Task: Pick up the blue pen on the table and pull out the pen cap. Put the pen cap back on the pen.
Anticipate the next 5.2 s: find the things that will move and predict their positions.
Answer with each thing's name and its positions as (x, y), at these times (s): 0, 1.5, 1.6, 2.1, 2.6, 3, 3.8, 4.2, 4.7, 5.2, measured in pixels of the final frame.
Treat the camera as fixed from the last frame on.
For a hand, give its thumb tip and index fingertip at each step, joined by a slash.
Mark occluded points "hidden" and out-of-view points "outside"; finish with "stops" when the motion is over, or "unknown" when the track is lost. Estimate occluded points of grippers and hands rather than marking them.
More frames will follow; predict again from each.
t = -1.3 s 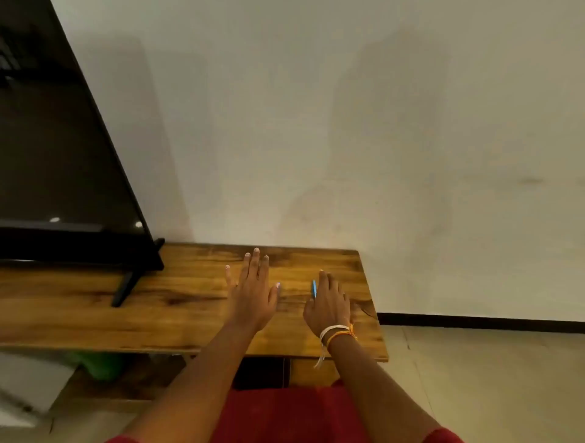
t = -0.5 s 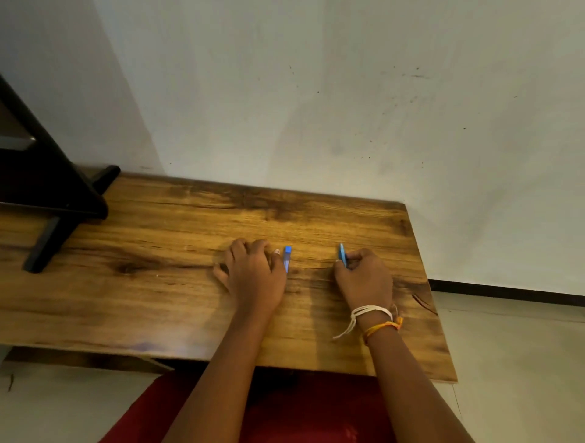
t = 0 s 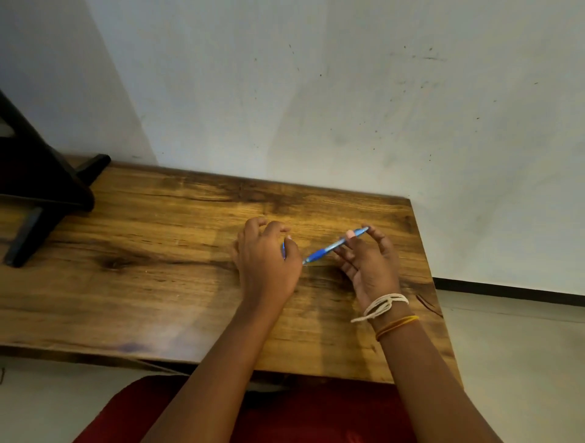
blue mechanical pencil: (335, 246) (260, 227) (260, 227) (276, 232) (279, 234) (294, 234) (300, 237) (334, 236) (327, 236) (326, 237)
translucent purple lead case: (283, 251) (283, 251) (283, 251) (283, 251) hidden hidden hidden (287, 270) (308, 254) (264, 238)
small blue lead case cap: hidden hidden hidden hidden hidden hidden hidden (288, 247) (317, 243) (297, 245)
small translucent pencil end cap: (364, 230) hidden hidden hidden hidden (364, 261) stops
tiny white pencil eraser: hidden (300, 230) (301, 231) (316, 241) hidden hidden hidden hidden (384, 257) (384, 257)
left hand: (288, 238)/(286, 227) (268, 219)/(274, 225) (268, 220)/(275, 226) (284, 223)/(290, 227) (288, 226)/(294, 229) (303, 227)/(308, 230) (310, 230)/(314, 236) (284, 248)/(277, 248) (306, 257)/(299, 257) (273, 229)/(275, 231)
right hand: (347, 233)/(361, 223) (362, 254)/(363, 252) (359, 253)/(363, 248) (317, 244)/(314, 237) (349, 236)/(346, 237) (386, 253)/(387, 250) (326, 251)/(324, 239) (344, 245)/(347, 241) (320, 240)/(326, 235) (287, 245)/(288, 241)

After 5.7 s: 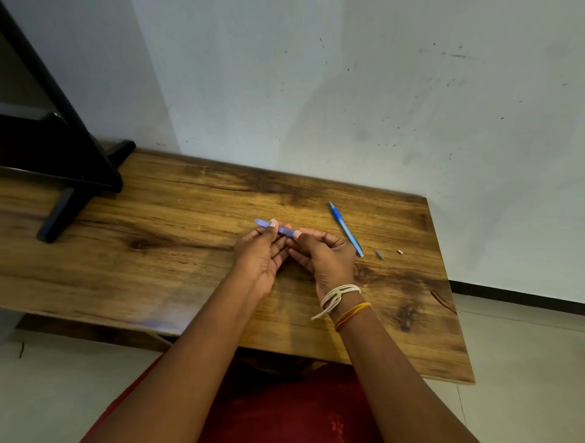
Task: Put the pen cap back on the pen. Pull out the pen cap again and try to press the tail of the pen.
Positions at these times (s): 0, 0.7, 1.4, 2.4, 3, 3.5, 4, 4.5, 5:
blue mechanical pencil: (346, 229) (346, 229) (346, 229) (346, 229) (346, 229) (346, 229) (345, 225) (339, 206) (300, 205)
translucent purple lead case: (274, 227) (267, 228) (280, 220) (271, 215) (284, 249) (287, 240) stops
small blue lead case cap: (295, 235) (300, 232) hidden (307, 251) (307, 251) (307, 251) (307, 251) hidden hidden
left hand: (278, 222)/(284, 222) (270, 222)/(278, 223) (286, 216)/(287, 219) (273, 206)/(266, 207) (286, 233)/(274, 249) (348, 237)/(351, 243) (358, 237)/(347, 246) (342, 213)/(347, 217) (319, 198)/(326, 206)
right hand: (295, 233)/(296, 233) (301, 230)/(303, 228) (311, 227)/(297, 231) (315, 243)/(313, 235) (347, 237)/(349, 232) (395, 243)/(396, 237) (400, 244)/(401, 238) (382, 227)/(381, 221) (345, 214)/(345, 206)

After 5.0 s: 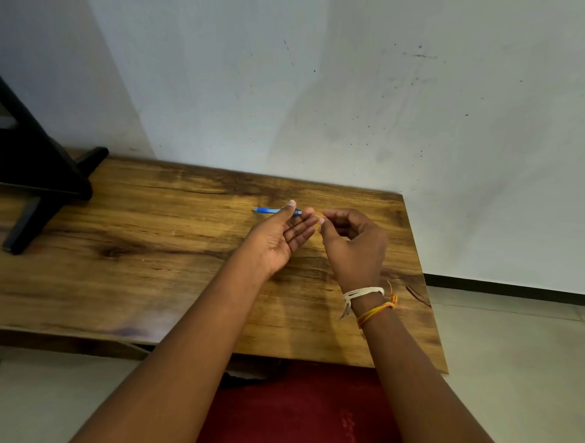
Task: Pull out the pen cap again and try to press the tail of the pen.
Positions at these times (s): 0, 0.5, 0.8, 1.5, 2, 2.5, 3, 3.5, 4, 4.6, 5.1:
blue mechanical pencil: (279, 211) (271, 213) (275, 213) (291, 212) (312, 212) (323, 221) (309, 216) (308, 217) (306, 215) (305, 218) (297, 216)
tiny white pencil eraser: hidden hidden hidden hidden hidden (381, 251) (357, 220) (344, 215) (344, 219) (345, 217) (338, 217)
left hand: (298, 202)/(306, 210) (292, 205)/(300, 211) (297, 208)/(301, 215) (306, 204)/(310, 212) (326, 199)/(331, 204) (338, 207)/(344, 212) (330, 208)/(337, 213) (333, 212)/(338, 220) (335, 213)/(337, 219) (334, 213)/(340, 219) (330, 213)/(334, 218)
right hand: (324, 219)/(323, 210) (315, 221)/(314, 213) (313, 223)/(312, 211) (337, 221)/(343, 198) (380, 237)/(378, 229) (384, 249)/(382, 249) (355, 221)/(357, 219) (346, 217)/(345, 209) (345, 219)/(340, 211) (345, 217)/(346, 214) (372, 227)/(366, 219)

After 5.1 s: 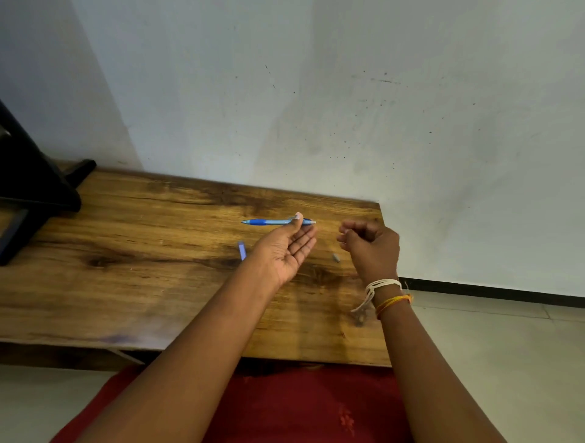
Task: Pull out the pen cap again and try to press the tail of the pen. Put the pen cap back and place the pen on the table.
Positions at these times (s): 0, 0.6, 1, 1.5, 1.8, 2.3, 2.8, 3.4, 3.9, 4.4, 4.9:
blue mechanical pencil: (278, 222) (273, 224) (278, 224) (277, 225) (280, 224) (308, 220) (338, 216) (325, 222) (325, 224) (317, 224) (339, 225)
small translucent pencil end cap: (336, 258) (325, 241) (316, 227) (310, 225) (311, 224) (341, 211) (365, 195) (337, 194) (332, 191) (323, 191) (347, 189)
left hand: (308, 219)/(311, 223) (301, 220)/(305, 225) (306, 223)/(307, 226) (308, 221)/(307, 223) (310, 219)/(310, 223) (307, 218)/(309, 224) (304, 223)/(307, 239) (290, 225)/(299, 236) (284, 225)/(293, 232) (276, 223)/(287, 228) (275, 224)/(284, 230)
right hand: (347, 232)/(341, 224) (322, 232)/(325, 234) (319, 229)/(316, 221) (316, 226)/(316, 221) (315, 225)/(316, 221) (330, 217)/(327, 210) (336, 209)/(333, 202) (314, 217)/(320, 209) (318, 219)/(332, 190) (307, 219)/(317, 206) (336, 204)/(326, 210)

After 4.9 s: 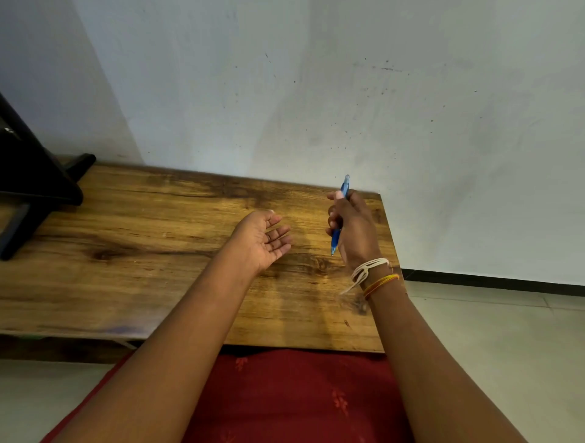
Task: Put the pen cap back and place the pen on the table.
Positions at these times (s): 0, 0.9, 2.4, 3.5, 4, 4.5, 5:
blue mechanical pencil: (340, 215) (346, 221) (353, 219) (351, 220) (351, 220) (344, 221) (345, 221)
small translucent pencil end cap: (347, 178) (364, 192) (381, 193) (376, 191) (374, 191) (361, 191) (363, 191)
left hand: (275, 215)/(285, 220) (267, 217)/(277, 218) (289, 230)/(300, 236) (301, 236)/(316, 245) stops
right hand: (337, 194)/(326, 200) (370, 183)/(352, 215) (387, 186)/(364, 211) (379, 184)/(358, 211) (377, 183)/(356, 213) (364, 182)/(347, 212) (367, 181)/(350, 211)

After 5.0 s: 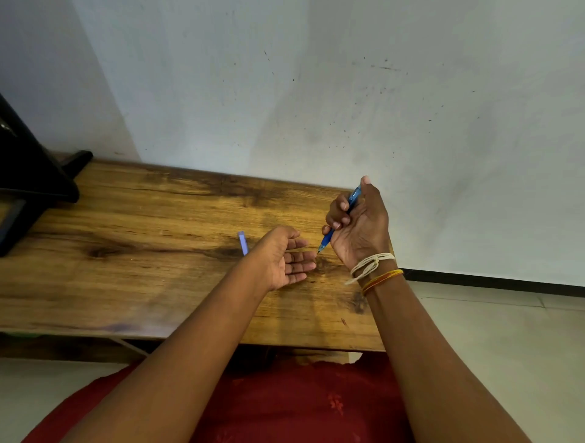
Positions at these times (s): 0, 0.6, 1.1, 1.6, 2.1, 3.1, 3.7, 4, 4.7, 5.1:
blue mechanical pencil: (341, 218) (345, 221) (349, 226) (345, 227) (326, 218) (298, 234) hidden hidden hidden hidden
translucent purple lead case: (244, 245) (244, 245) (244, 245) (244, 245) (243, 243) (241, 239) (229, 222) (228, 217) (235, 216) (237, 216)
small blue lead case cap: hidden hidden hidden hidden hidden (261, 250) (257, 222) (250, 219) (252, 222) (255, 224)
small translucent pencil end cap: (359, 188) (372, 194) (382, 209) (379, 213) (363, 219) hidden hidden hidden hidden hidden
left hand: (300, 235)/(313, 245) (299, 234)/(315, 244) (291, 235)/(309, 242) (283, 233)/(304, 240) (266, 229)/(282, 230) (244, 236)/(226, 243) (239, 219)/(234, 220) (237, 213)/(232, 215) (246, 213)/(230, 204) (246, 211)/(232, 202)
right hand: (363, 179)/(346, 209) (379, 185)/(354, 209) (384, 202)/(367, 218) (379, 205)/(361, 214) (333, 210)/(331, 211) (266, 247)/(267, 240) (251, 225)/(254, 217) (249, 222)/(250, 216) (252, 224)/(253, 220) (259, 229)/(253, 220)

